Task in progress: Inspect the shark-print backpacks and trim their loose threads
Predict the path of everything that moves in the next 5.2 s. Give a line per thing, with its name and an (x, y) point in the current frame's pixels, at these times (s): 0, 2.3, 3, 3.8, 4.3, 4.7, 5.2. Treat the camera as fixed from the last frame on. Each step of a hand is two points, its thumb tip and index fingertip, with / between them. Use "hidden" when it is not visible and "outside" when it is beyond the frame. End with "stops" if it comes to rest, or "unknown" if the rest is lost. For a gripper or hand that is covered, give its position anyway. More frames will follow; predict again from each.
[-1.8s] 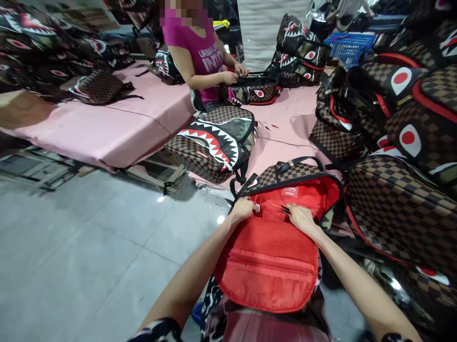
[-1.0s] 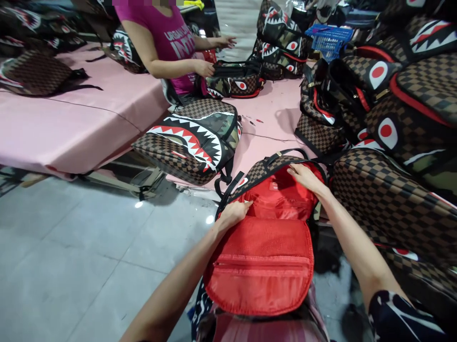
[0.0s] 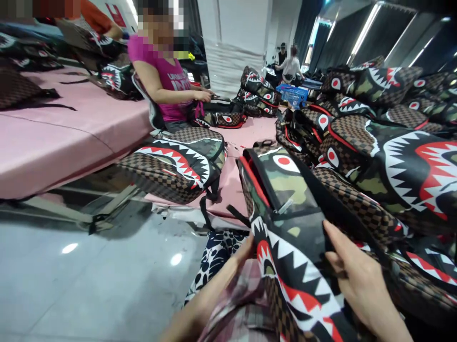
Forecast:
checkered camo shark-print backpack: (293, 245) (278, 174) (270, 176) (272, 173) (276, 175) (237, 230) (247, 265)
small black thread snips: hidden hidden (302, 212) (308, 221) (310, 214) (296, 235) (283, 253)
right hand: (332, 249)/(324, 221) (335, 179)/(331, 160) (295, 188)/(282, 173) (299, 188)/(285, 175) (301, 186)/(289, 173) unknown

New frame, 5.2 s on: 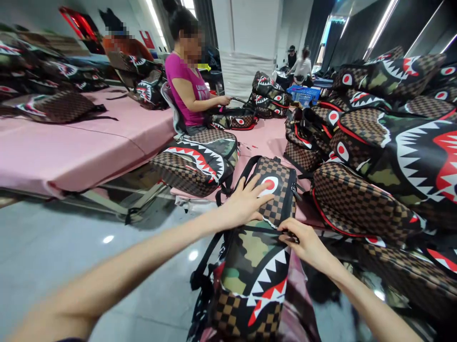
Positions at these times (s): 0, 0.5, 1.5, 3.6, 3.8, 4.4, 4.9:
checkered camo shark-print backpack: (257, 245) (259, 250) (264, 232) (281, 240) (274, 247) stops
small black thread snips: (290, 237) (275, 238) hidden hidden hidden (289, 247) (296, 252)
left hand: (263, 217)/(274, 200) (263, 223)/(285, 197) (245, 281)/(251, 281) (243, 230)/(242, 232) (248, 209)/(251, 203) (279, 235)/(300, 204) (286, 229)/(299, 208)
right hand: (281, 237)/(277, 235) (269, 243)/(275, 246) (277, 277)/(267, 274) (295, 291)/(278, 274) (268, 307)/(254, 299) (283, 251)/(286, 243) (286, 255)/(289, 255)

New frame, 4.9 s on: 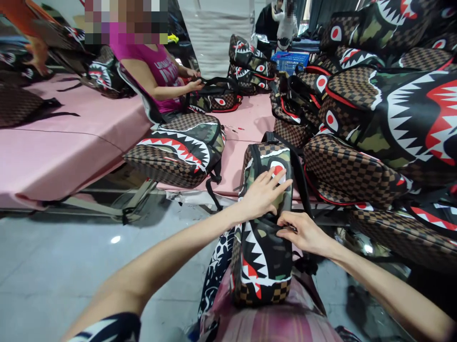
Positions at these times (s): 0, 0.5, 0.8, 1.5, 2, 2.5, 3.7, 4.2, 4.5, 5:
checkered camo shark-print backpack: (266, 224) (265, 212) (263, 210) (268, 209) (263, 212) (268, 212) hidden (268, 157) (276, 155) (298, 149)
small black thread snips: (288, 228) hidden hidden hidden hidden hidden hidden (302, 205) (313, 197) (362, 160)
left hand: (278, 207)/(289, 185) (258, 242)/(263, 248) (256, 249)/(259, 254) (267, 245)/(274, 248) (271, 229)/(266, 236) (267, 220)/(266, 223) unknown
right hand: (279, 233)/(281, 232) (288, 252)/(276, 250) (284, 258)/(274, 255) (291, 256)/(280, 252) (283, 248)/(273, 245) (295, 248)/(281, 240) (313, 210)/(307, 208) (297, 199)/(288, 207) (327, 188)/(314, 184) (343, 151)/(339, 134)

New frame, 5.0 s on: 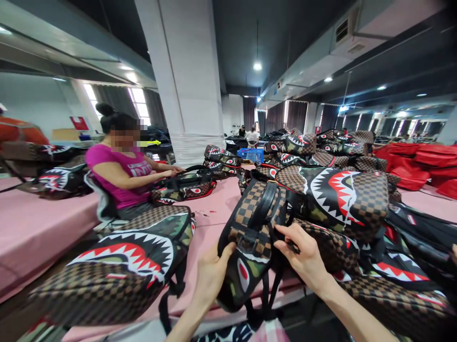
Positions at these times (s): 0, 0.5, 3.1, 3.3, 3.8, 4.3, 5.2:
checkered camo shark-print backpack: (256, 242) (246, 243) (231, 255) (226, 259) (220, 253) (217, 255) (218, 266)
small black thread snips: (293, 246) (290, 226) hidden hidden (275, 217) (272, 207) (267, 189)
left hand: (233, 243)/(235, 237) (236, 222)/(227, 205) (209, 204)/(211, 203) (206, 217)/(205, 203) (238, 247)/(241, 230) (247, 246)/(241, 229) (244, 239)/(237, 215)
right hand: (281, 241)/(276, 230) (275, 220)/(280, 231) (290, 224)/(287, 214) (259, 221)/(254, 212) (262, 221)/(264, 220) (261, 225)/(260, 224) (247, 190)/(253, 201)

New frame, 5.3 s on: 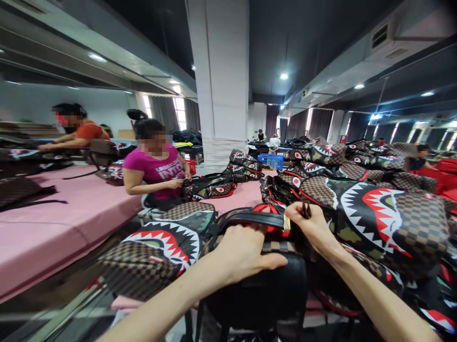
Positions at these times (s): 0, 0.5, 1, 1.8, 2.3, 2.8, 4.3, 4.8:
checkered camo shark-print backpack: (253, 271) (254, 267) (256, 266) (256, 269) (261, 268) (257, 263) (256, 262) (266, 252)
small black thread snips: (306, 210) hidden hidden (283, 200) (288, 199) (290, 197) hidden (318, 224)
left hand: (280, 259)/(271, 228) (271, 261)/(267, 242) (249, 210)/(240, 217) (274, 259)/(275, 242) (293, 233)/(288, 242) (288, 228)/(286, 236) (229, 231)/(232, 254) (270, 239)/(271, 238)
right hand: (286, 205)/(289, 218) (251, 209)/(256, 216) (252, 200)/(268, 208) (268, 210)/(280, 214) (276, 207)/(287, 213) (274, 205)/(290, 211) (284, 237)/(288, 223) (303, 222)/(307, 211)

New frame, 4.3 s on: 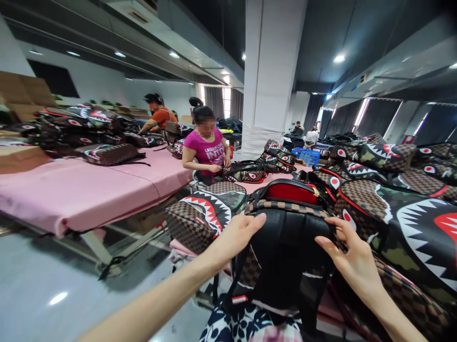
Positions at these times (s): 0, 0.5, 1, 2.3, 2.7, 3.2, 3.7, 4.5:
checkered camo shark-print backpack: (286, 252) (296, 246) (290, 245) (270, 285) (269, 284) (268, 287) (269, 293) (270, 293)
small black thread snips: hidden (364, 235) (354, 232) hidden hidden hidden hidden hidden
left hand: (265, 215)/(263, 237) (303, 235)/(302, 233) (288, 220)/(290, 213) (259, 250)/(272, 260) (258, 246)/(270, 255) (242, 293)/(255, 305) (257, 296)/(265, 306) (238, 332)/(236, 324)
right hand: (320, 237)/(325, 223) (343, 227)/(349, 217) (335, 228)/(334, 229) (289, 275)/(296, 287) (287, 271)/(293, 282) (288, 269)/(293, 278) (284, 307)/(280, 298) outside/(335, 339)

